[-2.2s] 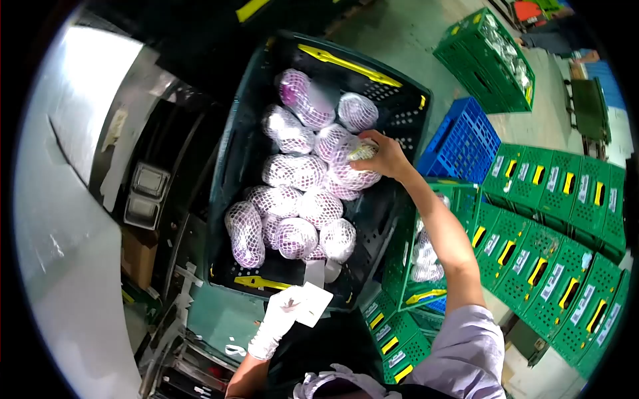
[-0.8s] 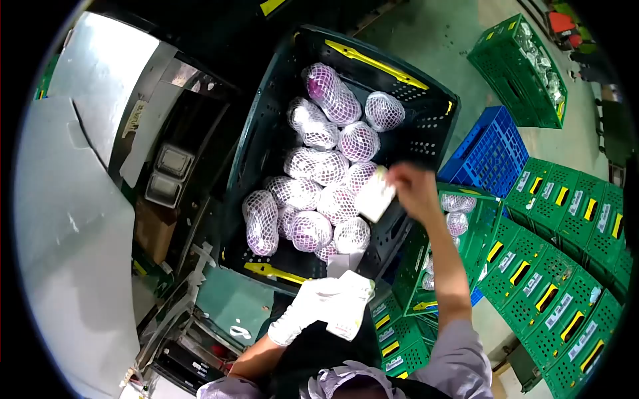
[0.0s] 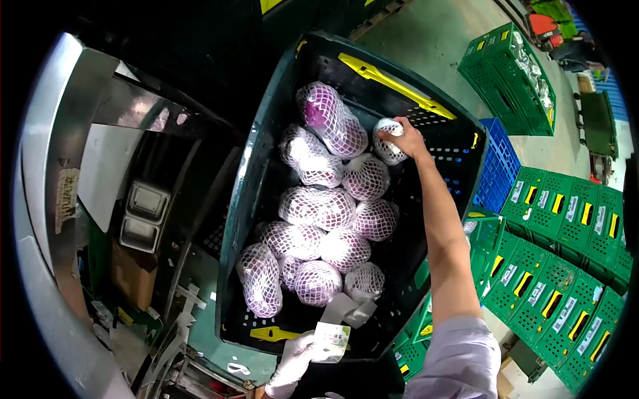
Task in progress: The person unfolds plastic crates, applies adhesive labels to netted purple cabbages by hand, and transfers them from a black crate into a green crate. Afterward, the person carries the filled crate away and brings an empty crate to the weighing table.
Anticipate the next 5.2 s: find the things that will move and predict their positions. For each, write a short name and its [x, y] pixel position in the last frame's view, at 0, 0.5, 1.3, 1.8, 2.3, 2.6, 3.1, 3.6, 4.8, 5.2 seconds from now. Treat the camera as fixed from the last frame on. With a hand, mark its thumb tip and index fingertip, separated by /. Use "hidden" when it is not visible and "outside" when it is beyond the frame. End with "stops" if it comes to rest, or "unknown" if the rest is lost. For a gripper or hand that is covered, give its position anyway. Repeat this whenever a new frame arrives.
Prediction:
strip of adhesive labels: [332, 339] [337, 355] [399, 369] [426, 358] [319, 361] [301, 364] [301, 363] [365, 393] [380, 379] [271, 371]
netted purple cabbage: [389, 141] [395, 150] [466, 256] [516, 273] hidden hidden hidden hidden hidden hidden
netted purple cabbage: [332, 120] [332, 120] [332, 120] [332, 120] [332, 120] [332, 120] [335, 121] [458, 250] hidden hidden
white adhesive label: [390, 129] [394, 147] [471, 259] hidden hidden hidden hidden hidden hidden hidden
white adhesive label: hidden hidden hidden hidden hidden hidden hidden hidden [406, 309] [308, 156]
left hand: [318, 343]/[323, 334] [327, 359]/[328, 349] [394, 363]/[392, 360] [412, 347]/[408, 355] [317, 367]/[316, 355] [297, 363]/[296, 351] [300, 365]/[301, 354] [366, 392]/[366, 370] [393, 383]/[385, 366] outside
right hand: [380, 136]/[397, 122] [394, 142]/[410, 137] [479, 258]/[470, 259] [446, 352]/[443, 343] [356, 117]/[362, 118] [348, 109]/[366, 99] [330, 134]/[349, 109] [472, 290]/[467, 240] [425, 297]/[428, 298] [309, 151]/[323, 143]

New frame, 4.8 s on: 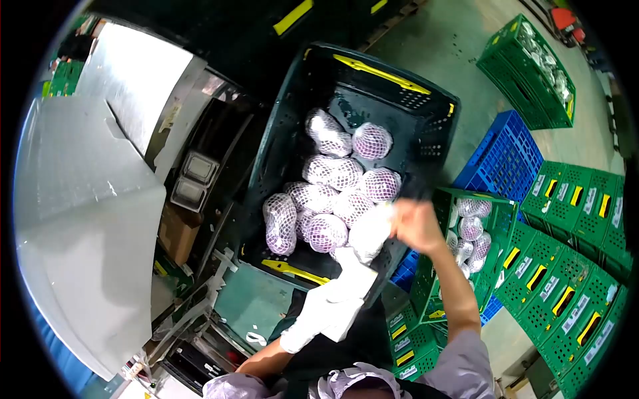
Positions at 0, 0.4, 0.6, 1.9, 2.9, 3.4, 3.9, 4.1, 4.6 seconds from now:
strip of adhesive labels: [346, 294] [275, 314] [243, 311] [344, 262] [311, 267] [312, 267] [312, 277] [311, 278] [375, 308]
netted purple cabbage: [329, 134] [329, 134] [329, 134] [477, 252] hidden hidden hidden hidden hidden
netted purple cabbage: [371, 141] [371, 141] [371, 141] [371, 141] [371, 141] [363, 135] [366, 147] [368, 148] [470, 255]
white adhesive label: [371, 228] [322, 129] [319, 130] [488, 250] hidden hidden hidden hidden hidden
white adhesive label: hidden hidden hidden hidden [369, 138] [358, 128] hidden hidden hidden
left hand: [357, 302]/[353, 285] [230, 347]/[230, 344] [226, 351]/[225, 348] [350, 247]/[353, 232] [307, 267]/[310, 261] [305, 268]/[310, 262] [306, 280]/[310, 274] [310, 276]/[311, 268] [377, 303]/[377, 297]
right hand: [388, 219]/[393, 223] [322, 125]/[334, 120] [321, 120]/[334, 106] [478, 252]/[490, 251] [375, 133]/[386, 129] [352, 141]/[363, 115] [375, 147]/[378, 144] [392, 158]/[380, 148] [479, 265]/[473, 260]

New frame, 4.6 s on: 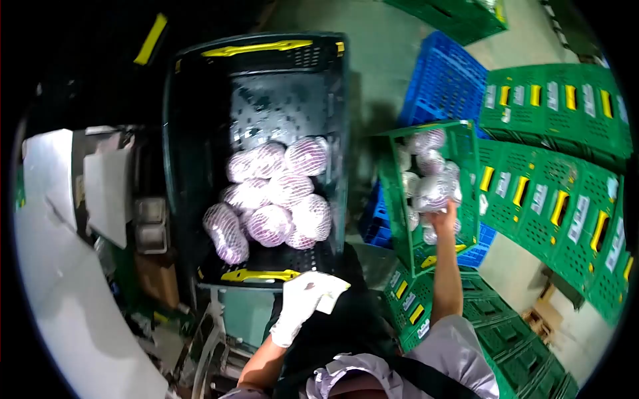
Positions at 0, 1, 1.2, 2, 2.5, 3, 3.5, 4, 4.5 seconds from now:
strip of adhesive labels: [329, 291] [240, 290] [242, 287] [273, 298] [325, 287] [321, 268] [246, 277] [250, 278] [258, 286]
netted purple cabbage: [257, 163] [257, 163] [257, 163] [237, 158] [442, 191] [433, 189] hidden hidden hidden
netted purple cabbage: [306, 157] [306, 157] [306, 157] [306, 157] [306, 157] [306, 157] [306, 157] [304, 156] [284, 154]
white adhesive label: hidden [246, 166] [244, 167] [250, 154] hidden hidden hidden hidden hidden
left hand: [329, 285]/[328, 279] [235, 290]/[235, 282] [237, 287]/[238, 281] [266, 300]/[266, 293] [322, 284]/[328, 266] [313, 261]/[308, 262] [248, 277]/[246, 268] [254, 278]/[253, 269] [256, 285]/[255, 279]
right hand: [448, 200]/[441, 196] [243, 158]/[247, 152] [235, 156]/[240, 136] [242, 169]/[246, 153] [438, 197]/[447, 193] [337, 263]/[326, 250] [289, 149]/[294, 143] [298, 170]/[291, 144] [274, 163]/[276, 134]

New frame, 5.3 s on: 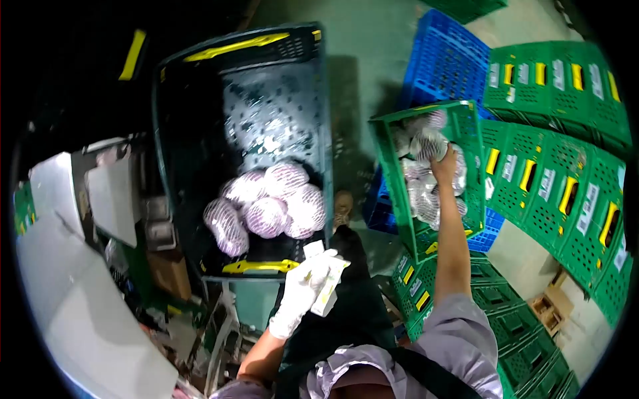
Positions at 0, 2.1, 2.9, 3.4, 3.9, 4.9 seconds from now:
strip of adhesive labels: [326, 281] [253, 281] [308, 309] [365, 314] [304, 306] [258, 328]
netted purple cabbage: [286, 181] [279, 177] [407, 202] [445, 210] [489, 249] hidden
left hand: [328, 268]/[331, 254] [247, 289]/[255, 292] [287, 301]/[298, 301] [359, 325]/[367, 312] [297, 298]/[299, 290] [258, 327]/[258, 316]
right hand: [429, 155]/[448, 144] [278, 171]/[288, 155] [424, 204]/[409, 188] [444, 207]/[451, 208] [325, 308]/[320, 290] [248, 202]/[256, 192]

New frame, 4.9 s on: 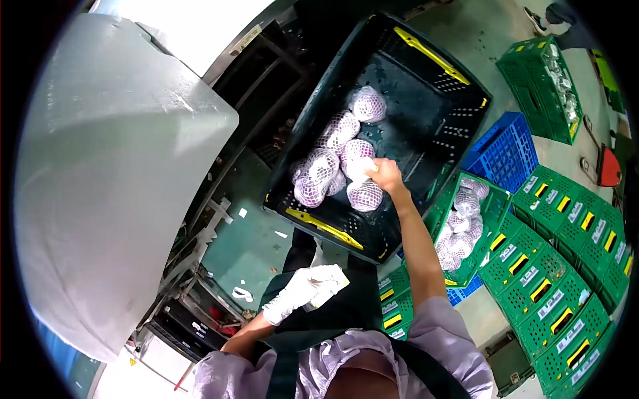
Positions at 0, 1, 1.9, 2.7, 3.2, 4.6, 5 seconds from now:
strip of adhesive labels: [329, 285] [312, 262] [413, 272] [441, 286] [419, 273] [320, 279] [315, 275]
netted purple cabbage: [357, 159] [367, 156] [384, 234] [443, 276] [453, 269] stops
white adhesive label: [361, 169] [375, 152] hidden hidden hidden hidden hidden
left hand: [331, 284]/[334, 273] [308, 254]/[312, 253] [408, 262]/[405, 242] [442, 284]/[450, 273] [415, 261]/[413, 262] [329, 273]/[330, 270] [322, 269]/[324, 264]
right hand: [364, 170]/[370, 166] [368, 147]/[373, 139] [406, 241]/[394, 218] [453, 287]/[451, 282] [440, 275]/[432, 268] [355, 200]/[369, 185] [356, 204]/[364, 180]

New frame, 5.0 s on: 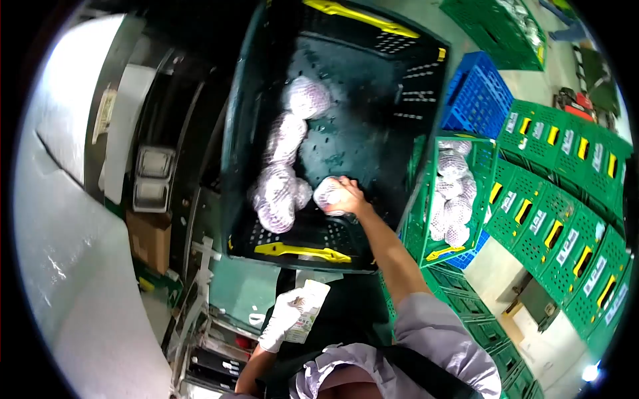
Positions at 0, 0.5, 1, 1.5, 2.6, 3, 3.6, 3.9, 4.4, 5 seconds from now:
strip of adhesive labels: [307, 310] [319, 314] [390, 308] [396, 311] [286, 287] [284, 276] [328, 283] [396, 273] [432, 249] [328, 249]
netted purple cabbage: [332, 196] [326, 213] [441, 247] [433, 240] hidden hidden hidden hidden hidden hidden
netted purple cabbage: [307, 98] [307, 98] [307, 98] [307, 98] [307, 98] [301, 95] [322, 160] [447, 196] [467, 166] [453, 166]
white adhesive label: hidden hidden hidden hidden [312, 89] [295, 88] hidden hidden hidden hidden
left hand: [311, 302]/[313, 295] [322, 301]/[323, 301] [395, 301]/[396, 283] [399, 297]/[400, 293] [282, 289]/[281, 284] [282, 279]/[283, 276] [327, 286]/[326, 283] [397, 271]/[398, 254] [434, 243]/[431, 229] [324, 263]/[322, 261]
right hand: [329, 211]/[330, 182] [336, 216]/[339, 194] [451, 251]/[451, 246] [423, 246]/[429, 242] [313, 90]/[325, 83] [290, 103]/[305, 77] [353, 157]/[336, 147] [470, 204]/[460, 189] [463, 175]/[466, 169] [355, 203]/[352, 209]

